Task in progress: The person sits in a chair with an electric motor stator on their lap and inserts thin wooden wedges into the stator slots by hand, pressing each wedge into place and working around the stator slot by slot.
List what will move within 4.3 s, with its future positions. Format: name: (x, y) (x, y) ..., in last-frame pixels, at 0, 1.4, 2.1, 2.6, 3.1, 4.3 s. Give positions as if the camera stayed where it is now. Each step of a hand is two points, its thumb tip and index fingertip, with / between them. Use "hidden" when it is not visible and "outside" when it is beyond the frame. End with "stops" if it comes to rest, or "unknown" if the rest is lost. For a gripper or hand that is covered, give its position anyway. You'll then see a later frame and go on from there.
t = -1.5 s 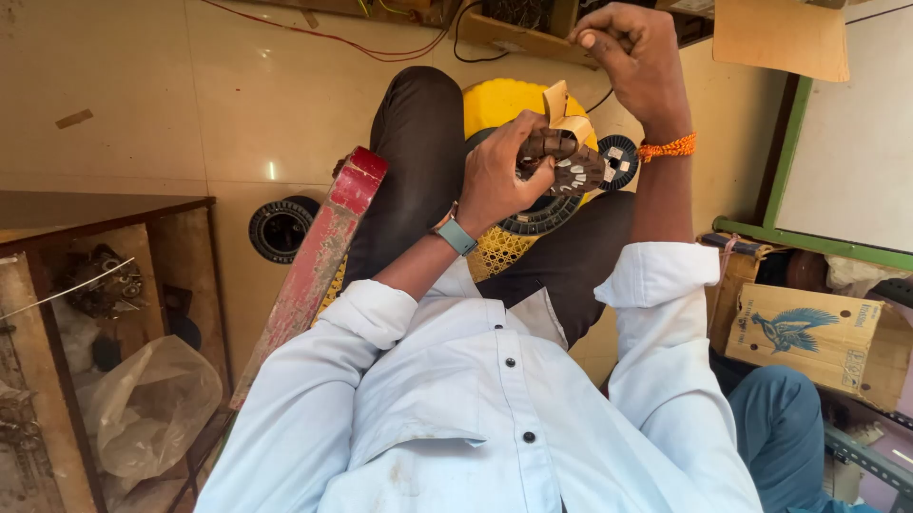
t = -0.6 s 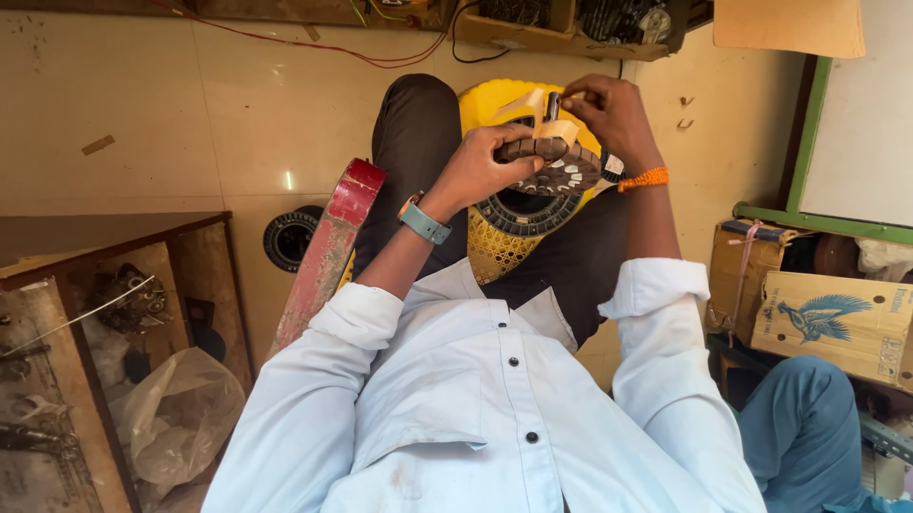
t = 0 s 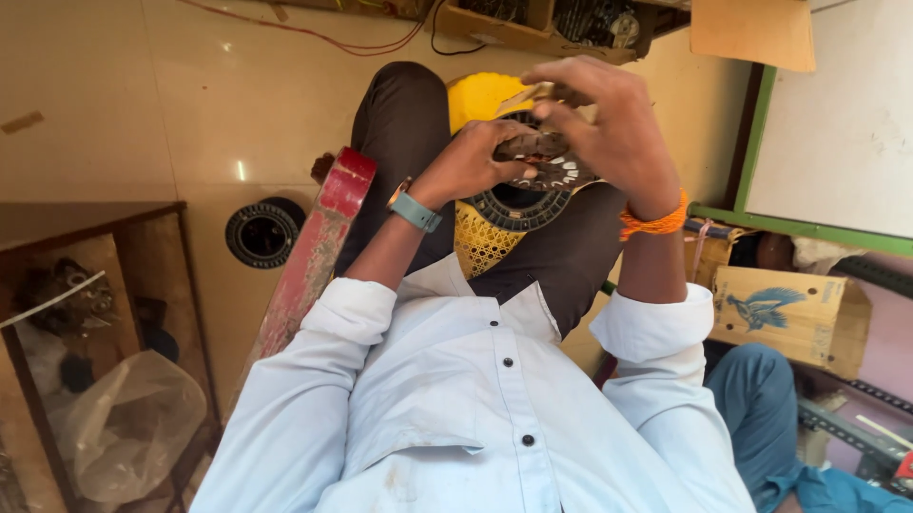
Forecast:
thin copper wire: hidden (551, 122) (536, 138) hidden hidden hidden
left hand: (538, 176)/(541, 137) (546, 172)/(549, 137) (549, 170)/(537, 140) (560, 167)/(541, 137) (549, 161)/(513, 150) (530, 169)/(528, 144)
right hand: (536, 108)/(532, 73) (585, 103)/(570, 96) (562, 129)/(555, 123) (543, 129)/(535, 121) (527, 143)/(529, 105) (560, 157)/(551, 133)

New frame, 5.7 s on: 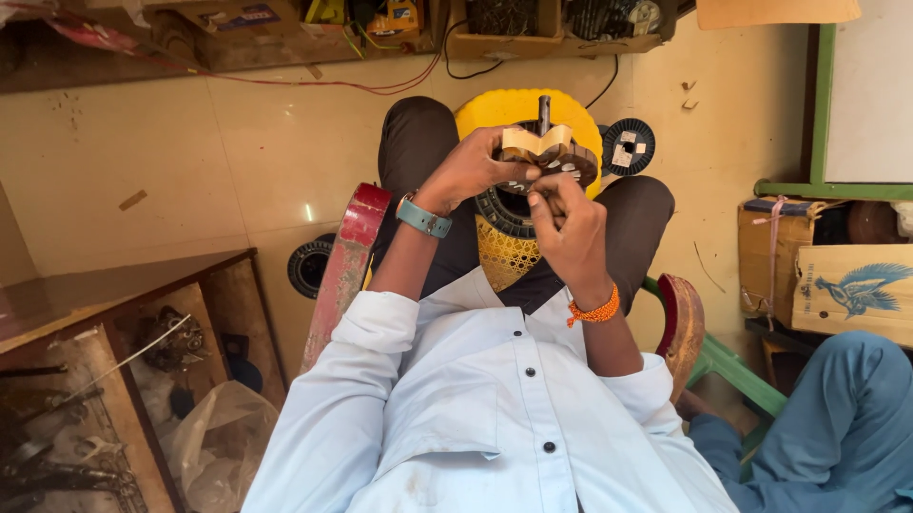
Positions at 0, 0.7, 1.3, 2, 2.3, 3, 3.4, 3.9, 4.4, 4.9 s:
round motor stator with paper guides: (553, 161) (551, 168) (544, 170) (560, 156) (563, 153) (562, 162) (547, 176) stops
left hand: (545, 174)/(547, 151) (537, 180)/(533, 148) (510, 180)/(487, 149) (588, 195)/(505, 125) (611, 180)/(506, 115) (588, 189)/(528, 98) (575, 212)/(522, 129) (552, 190)/(544, 183) (521, 148)/(527, 153) (524, 157)/(527, 161)
right hand: (535, 195)/(538, 195) (514, 210)/(510, 195) (513, 215)/(510, 199) (516, 217)/(520, 189) (533, 221)/(536, 194) (590, 231)/(583, 220) (584, 240)/(580, 220) (609, 134)/(607, 131) (561, 78)/(560, 82) (589, 144)/(585, 143)

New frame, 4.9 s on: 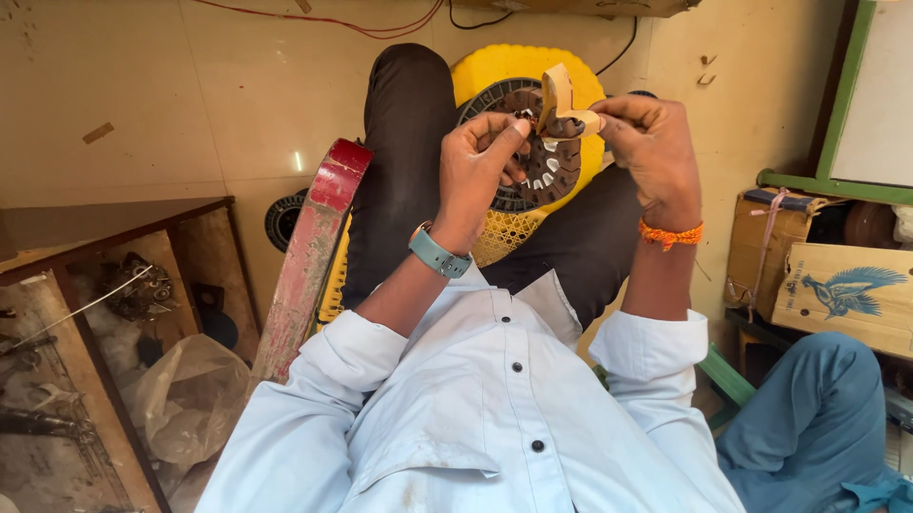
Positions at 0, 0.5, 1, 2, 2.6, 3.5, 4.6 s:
thin copper wire: hidden hidden (599, 167) (605, 180) (615, 175) (613, 179) hidden
left hand: (522, 125)/(525, 130) (526, 127)/(530, 138) (514, 130)/(535, 130) (532, 141)/(547, 100) (543, 144)/(551, 111) (543, 148)/(548, 123) (526, 144)/(528, 74)
right hand: (595, 118)/(591, 116) (605, 158)/(598, 157) (615, 176)/(608, 173) (619, 192)/(613, 190) (634, 189)/(629, 189) (637, 201)/(625, 197) (532, 179)/(519, 159)

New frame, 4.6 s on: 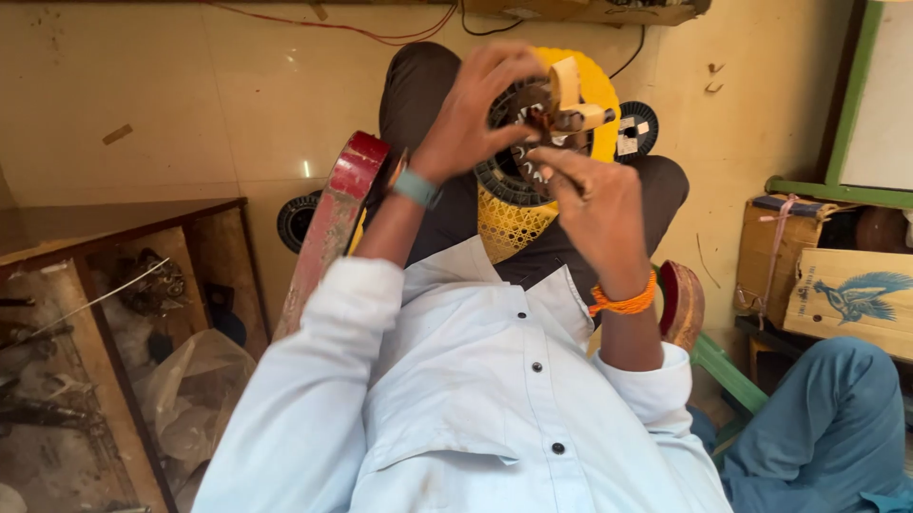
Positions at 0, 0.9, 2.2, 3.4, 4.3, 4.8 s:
left hand: (540, 136)/(544, 65) (548, 159)/(549, 147) (547, 138)/(547, 138) (546, 120)/(547, 128) (560, 120)/(563, 122) (554, 114)/(554, 120)
right hand: (548, 170)/(535, 149) (595, 195)/(583, 180) (591, 8)/(583, 3) (631, 146)/(627, 142) (652, 20)/(644, 32) (628, 124)/(620, 126)

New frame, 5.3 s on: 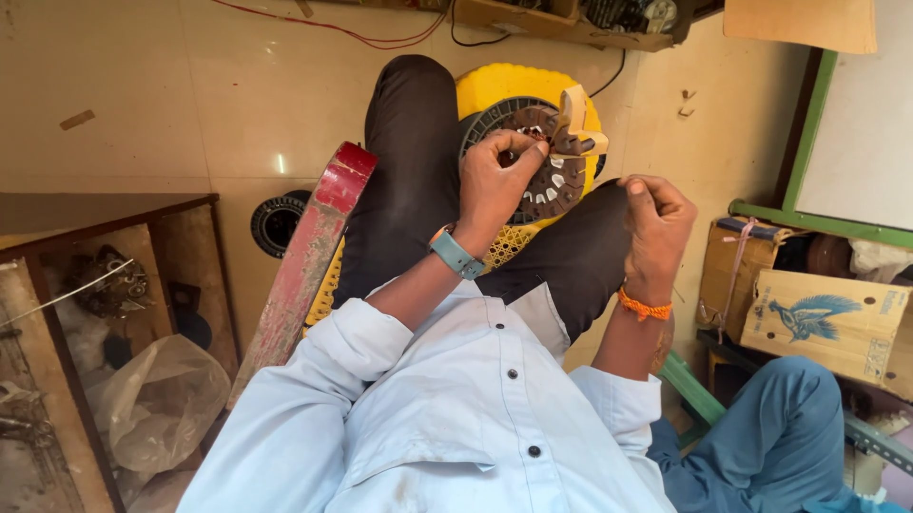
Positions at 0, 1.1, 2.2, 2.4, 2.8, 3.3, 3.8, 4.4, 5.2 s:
left hand: (542, 146)/(539, 150) (578, 185)/(588, 146) (544, 141)/(537, 142) (544, 146)/(535, 145) (545, 139)/(538, 142) (543, 125)/(533, 130) (553, 135)/(546, 131) (572, 187)/(590, 158) (553, 138)/(548, 128)
right hand: (632, 180)/(623, 184) (630, 175)/(623, 174) (610, 44)/(610, 53) outside (643, 94)/(643, 98) (600, 143)/(595, 150) (646, 181)/(638, 190) (622, 205)/(614, 205) (623, 156)/(621, 144)

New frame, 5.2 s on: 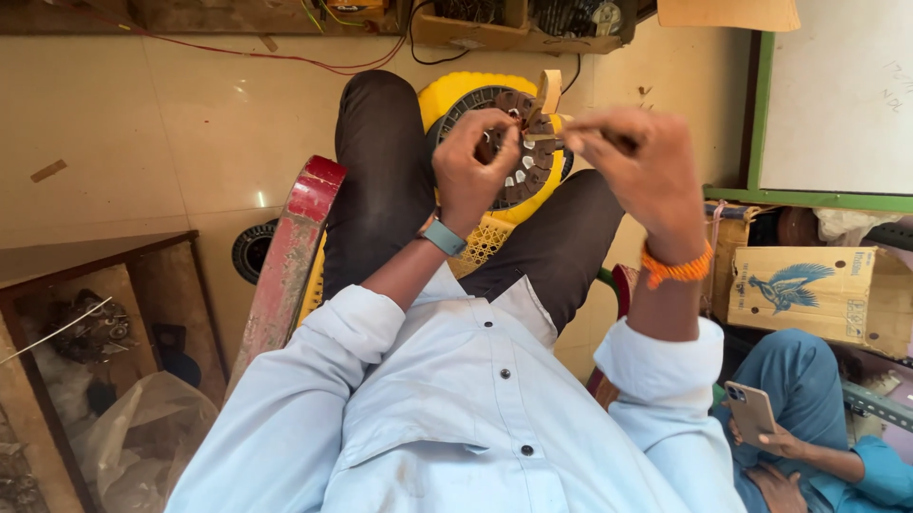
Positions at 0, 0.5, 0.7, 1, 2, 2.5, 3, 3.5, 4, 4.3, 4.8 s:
left hand: (512, 130)/(506, 121) (510, 114)/(505, 114) (516, 119)/(511, 119) (515, 118)/(508, 116) (533, 159)/(527, 150) (513, 129)/(508, 132) (515, 139)/(507, 135) (507, 119)/(499, 120) (516, 115)/(511, 116) (507, 116)/(502, 117) (507, 117)/(501, 120)
right hand: (578, 138)/(575, 128) (564, 68)/(565, 76) (584, 118)/(578, 126) (587, 171)/(581, 175) (567, 163)/(570, 155) (520, 52)/(526, 55) (562, 113)/(553, 114) (574, 88)/(567, 92) (568, 34)/(564, 39) (545, 28)/(542, 41) (561, 52)/(556, 55)

